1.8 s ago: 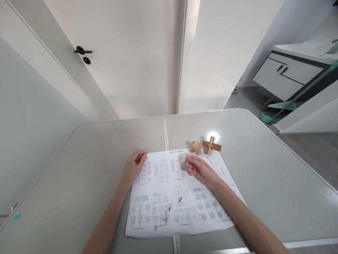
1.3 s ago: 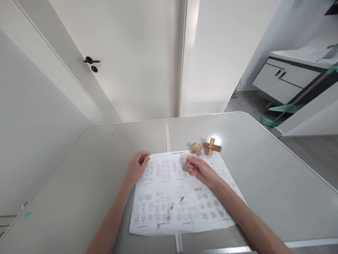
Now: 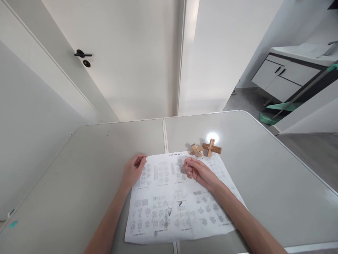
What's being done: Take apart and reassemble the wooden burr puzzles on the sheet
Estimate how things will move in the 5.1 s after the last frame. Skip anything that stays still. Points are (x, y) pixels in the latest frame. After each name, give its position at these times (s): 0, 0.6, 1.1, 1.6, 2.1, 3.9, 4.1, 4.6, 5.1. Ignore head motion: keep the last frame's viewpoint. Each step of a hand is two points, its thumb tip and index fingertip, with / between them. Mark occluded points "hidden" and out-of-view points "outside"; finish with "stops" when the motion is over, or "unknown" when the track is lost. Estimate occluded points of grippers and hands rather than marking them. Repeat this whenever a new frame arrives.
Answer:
brown wooden slat with T-shaped notch: (212, 148) (212, 148) (212, 148) (212, 148) (212, 148) hidden (213, 147) (195, 163) (179, 170)
left hand: (145, 160)/(147, 160) (133, 147)/(134, 147) (132, 148)/(133, 149) (133, 149)/(134, 150) (134, 149)/(135, 150) (136, 150)/(137, 150) (136, 150)/(137, 150) (161, 162)/(160, 153) (181, 180)/(178, 155)
right hand: (188, 160)/(188, 166) (188, 157)/(188, 164) (190, 156)/(188, 163) (188, 156)/(187, 164) (196, 156)/(192, 163) unknown

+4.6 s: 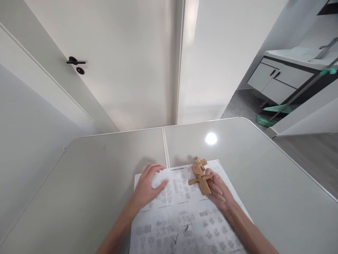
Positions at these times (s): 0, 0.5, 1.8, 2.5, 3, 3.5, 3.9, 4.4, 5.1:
brown wooden slat with C-shaped notch: hidden (183, 188) (176, 187) (185, 199) (180, 195) (183, 196) (181, 189) stops
brown wooden slat with T-shaped notch: (201, 179) (184, 188) (172, 186) (179, 201) (181, 194) (177, 197) (179, 189) stops
brown wooden slat with closed slot: hidden hidden (179, 182) (189, 200) (182, 201) (185, 197) (181, 188) (178, 187) (178, 188)
left hand: (164, 180)/(163, 170) (187, 200)/(183, 172) (181, 205)/(177, 173) (186, 224)/(189, 182) (178, 210)/(182, 179) (186, 220)/(184, 179) (181, 206)/(181, 176) (182, 206)/(180, 175) (184, 206)/(181, 177)
right hand: (213, 174)/(207, 177) (192, 185)/(187, 186) (187, 191)/(182, 191) (189, 194)/(192, 200) (190, 191)/(194, 197) (188, 190)/(187, 199) (188, 190)/(184, 187) stops

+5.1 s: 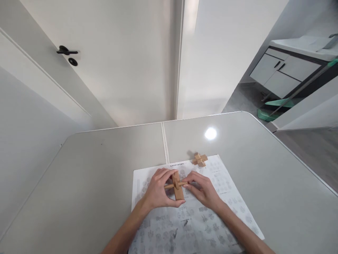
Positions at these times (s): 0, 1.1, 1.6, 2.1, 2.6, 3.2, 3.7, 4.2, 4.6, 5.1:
brown wooden slat with C-shaped notch: (178, 187) (154, 171) (153, 177) stops
brown wooden slat with T-shaped notch: (176, 185) (174, 183) (175, 181) (178, 191) (175, 192) (174, 191) (155, 186) (144, 183) (143, 182) (143, 179)
brown wooden slat with closed slot: (176, 184) (177, 181) (178, 181) (181, 194) (189, 196) (189, 192) (189, 184) (182, 188) (182, 188) (176, 184)
left hand: (182, 202)/(180, 173) (157, 180)/(151, 161) (159, 190)/(156, 168) (169, 187)/(172, 196) (169, 191)/(170, 200) (168, 192)/(170, 203) (147, 183)/(146, 197) (140, 174)/(132, 185) (152, 177)/(147, 180) (179, 194)/(175, 170)
right hand: (185, 185)/(183, 184) (186, 182)/(184, 182) (187, 182)/(186, 181) (192, 201)/(180, 188) (191, 196)/(187, 189) (189, 189)/(188, 189) (189, 178)/(186, 175) (182, 185)/(179, 177) (181, 185)/(178, 177) (182, 185)/(178, 174)

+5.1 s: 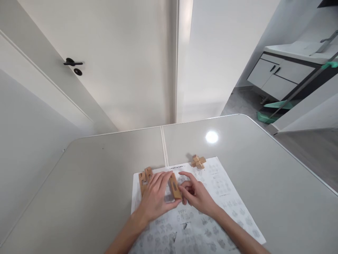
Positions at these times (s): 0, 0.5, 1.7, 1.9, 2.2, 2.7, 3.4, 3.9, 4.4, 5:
brown wooden slat with closed slot: (175, 186) (155, 174) stops
pale notched wooden block: (199, 162) (199, 162) (199, 162) (199, 162) (199, 162) (196, 161) (182, 184) (181, 183) stops
left hand: (178, 197)/(174, 172) (157, 184)/(154, 165) (156, 185)/(153, 167) (156, 185)/(154, 168) (156, 185)/(153, 168) (156, 185)/(153, 167) (184, 201)/(180, 174) (185, 197)/(180, 177) (187, 201)/(179, 179) (187, 197)/(180, 179)
right hand: (181, 187)/(178, 176) (180, 187)/(177, 179) (181, 186)/(177, 180) (182, 183)/(178, 181) (189, 174)/(192, 169) (192, 172)/(193, 163) (193, 183)/(193, 194) (185, 189)/(182, 194) (183, 189)/(188, 188) (181, 196)/(181, 176)

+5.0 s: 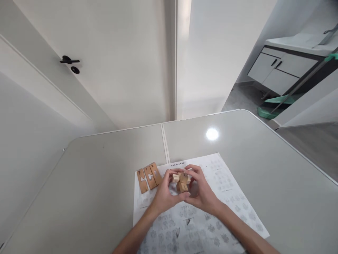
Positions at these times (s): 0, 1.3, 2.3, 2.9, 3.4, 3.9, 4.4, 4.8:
pale notched wooden block: (181, 181) (181, 177) (175, 175) (179, 177) (174, 184) (166, 181) (157, 178) (157, 178)
pale notched wooden block: hidden hidden (184, 176) (185, 175) (179, 181) (166, 178) (161, 174) (161, 174)
pale notched wooden block: hidden hidden (192, 175) (189, 172) (179, 173) (169, 174) (165, 171) (165, 171)
left hand: (189, 194)/(181, 176) (186, 188)/(180, 173) (179, 182)/(173, 167) (181, 186)/(177, 167) (181, 185)/(182, 171) (170, 175)/(171, 167) (179, 189)/(186, 183) (186, 195)/(191, 188)
right hand: (183, 193)/(183, 172) (188, 180)/(185, 177) (195, 169)/(196, 172) (191, 171)/(189, 164) (186, 182)/(179, 175) (186, 180)/(181, 176) (186, 180)/(181, 179) (189, 181)/(183, 179)

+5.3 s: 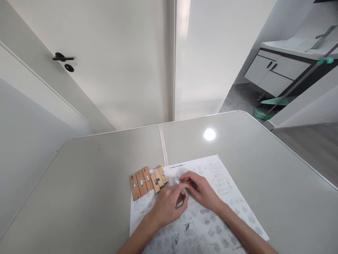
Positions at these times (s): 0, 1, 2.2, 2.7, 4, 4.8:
left hand: (184, 197)/(190, 190) (184, 196)/(190, 190) (184, 197)/(190, 190) (156, 189)/(153, 176) (148, 188)/(143, 171) (151, 190)/(145, 171)
right hand: (187, 185)/(181, 183) (188, 186)/(182, 183) (188, 184)/(181, 183) (185, 182)/(180, 184) (202, 234)/(197, 236) (203, 232)/(197, 234)

